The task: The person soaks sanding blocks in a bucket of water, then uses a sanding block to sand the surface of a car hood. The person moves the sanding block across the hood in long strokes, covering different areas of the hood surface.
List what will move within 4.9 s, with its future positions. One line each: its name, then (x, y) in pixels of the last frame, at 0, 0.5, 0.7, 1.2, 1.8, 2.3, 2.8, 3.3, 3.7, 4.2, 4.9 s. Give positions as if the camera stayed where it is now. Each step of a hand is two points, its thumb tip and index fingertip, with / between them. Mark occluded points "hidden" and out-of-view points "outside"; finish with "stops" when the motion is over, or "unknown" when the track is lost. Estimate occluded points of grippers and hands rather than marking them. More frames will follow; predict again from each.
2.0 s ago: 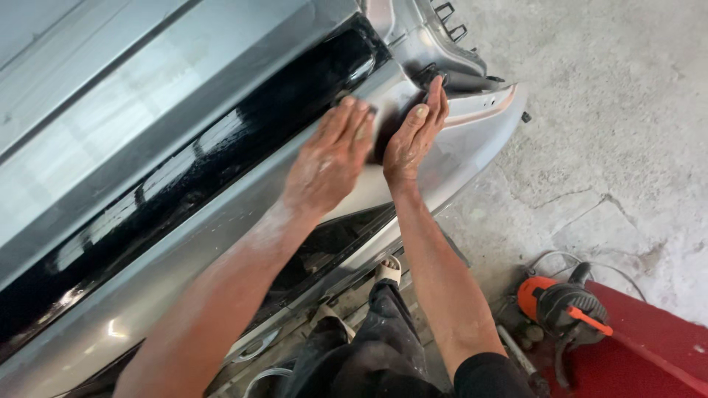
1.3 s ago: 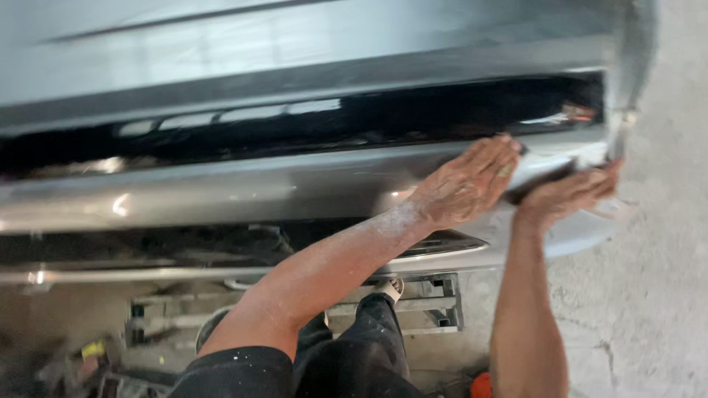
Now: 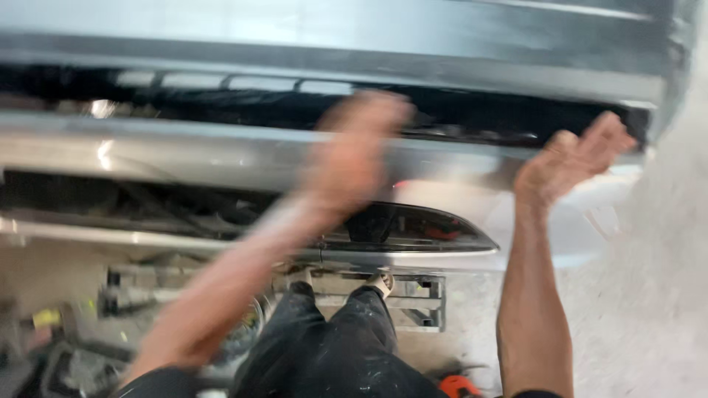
small dark gray sanding pad: (387, 111) (508, 125) (311, 96) (336, 69) (508, 57) (611, 45) (563, 69) (577, 76) (503, 25) outside outside
left hand: (377, 143)/(391, 115) (479, 156)/(503, 128) (322, 114)/(335, 90) (320, 83)/(344, 71) (470, 78)/(502, 69) (576, 69)/(598, 60) (528, 74)/(559, 81) (549, 87)/(578, 85) (496, 52)/(521, 37) (487, 8)/outside outside
right hand: (569, 135)/(613, 113) (565, 135)/(600, 116) (557, 133)/(591, 116) (540, 136)/(582, 121) (538, 141)/(581, 126) (531, 144)/(572, 129) (526, 142)/(567, 126) (525, 141)/(571, 128) (537, 139)/(580, 125) (539, 141)/(581, 126) (533, 147)/(572, 133)

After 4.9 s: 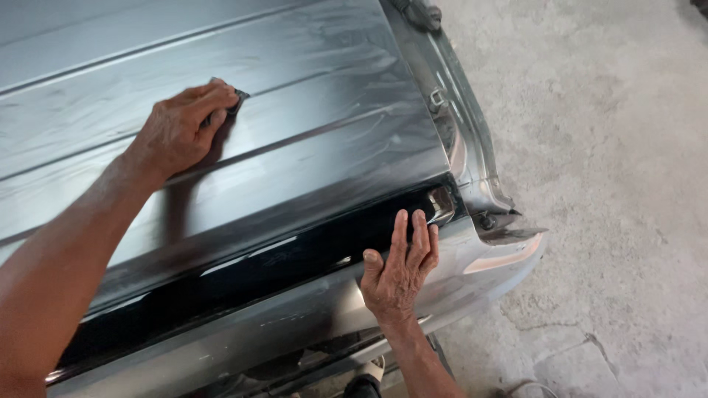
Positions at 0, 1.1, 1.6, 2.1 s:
left hand: (239, 105)/(249, 90) (305, 48)/(310, 43) unknown

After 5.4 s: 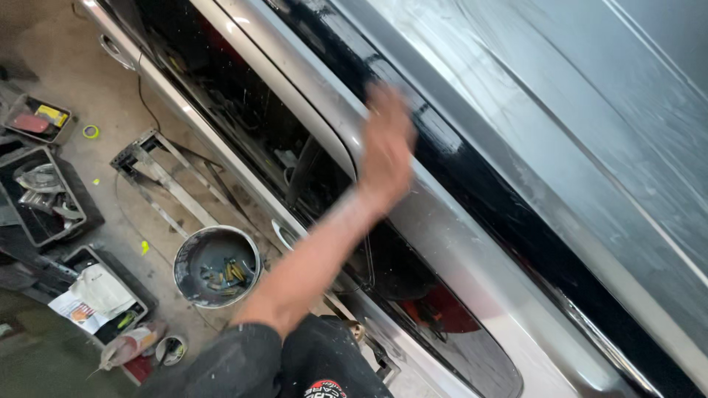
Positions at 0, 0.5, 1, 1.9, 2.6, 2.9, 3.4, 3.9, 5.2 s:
small dark gray sanding pad: (387, 96) (383, 85) (379, 75) (640, 355) (659, 392) outside (435, 126) hidden hidden
left hand: (407, 120)/(401, 79) (345, 42)/(329, 11) (390, 105)/(390, 69) (593, 356)/(641, 372) outside outside (461, 152)/(469, 127) (351, 61)/(351, 38) unknown

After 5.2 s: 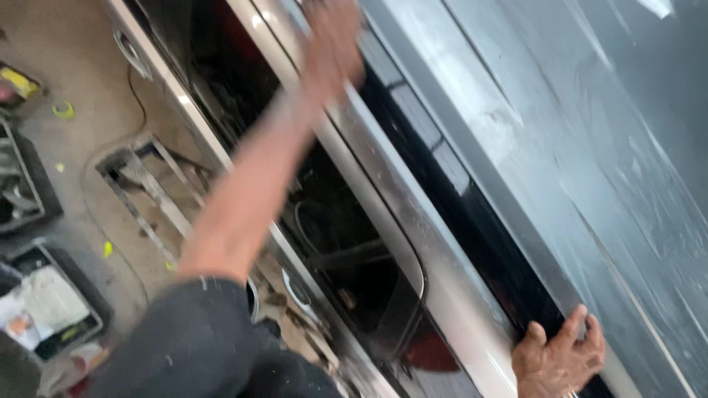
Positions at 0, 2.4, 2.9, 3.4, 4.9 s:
small dark gray sanding pad: hidden (386, 92) (337, 40) hidden (401, 9)
right hand: (534, 325)/(576, 315) (518, 317)/(563, 297) (512, 303)/(553, 290) unknown

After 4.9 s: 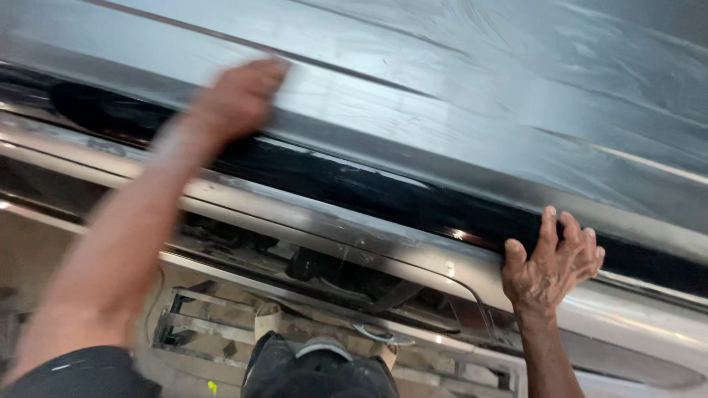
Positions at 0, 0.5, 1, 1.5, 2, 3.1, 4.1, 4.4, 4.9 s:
small dark gray sanding pad: (274, 73) (363, 61) (447, 66) (515, 85) (509, 106) (454, 136) (400, 153) (209, 113) (157, 90)
left hand: (294, 86)/(307, 72) (361, 78)/(382, 47) (428, 88)/(439, 76) (497, 107)/(507, 93) (490, 130)/(496, 119) (432, 154)/(440, 130) (382, 165)/(382, 165) (255, 134)/(256, 117) (202, 115)/(184, 87)
right hand: (511, 237)/(548, 210) (509, 236)/(545, 208) (508, 238)/(543, 209) (503, 237)/(540, 209) (502, 236)/(537, 209) (509, 228)/(543, 205) (514, 223)/(546, 202) (518, 225)/(546, 207) (524, 225)/(549, 206)

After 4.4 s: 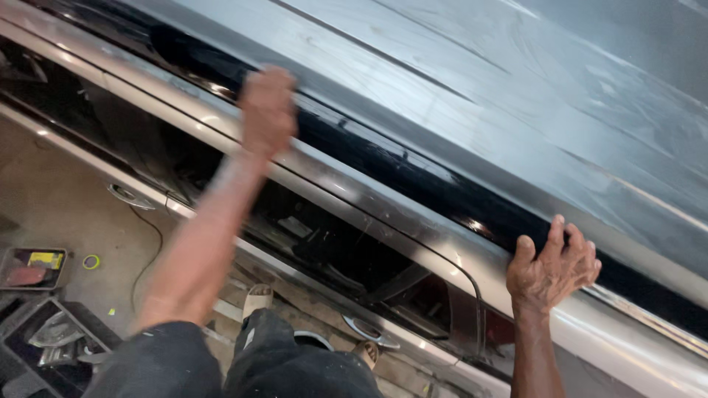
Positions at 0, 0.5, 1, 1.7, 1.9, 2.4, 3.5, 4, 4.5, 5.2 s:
small dark gray sanding pad: (277, 80) (229, 55) (273, 77) (316, 104) (328, 111) (424, 156) (366, 62) (375, 74) (312, 34) outside
left hand: (311, 107)/(315, 92) (261, 85)/(252, 57) (288, 95)/(267, 69) (200, 60)/(179, 39) (309, 128)/(306, 103) (404, 177)/(415, 147) (364, 76)/(379, 70) (361, 89)/(380, 82) (309, 60)/(318, 33) (298, 15)/outside

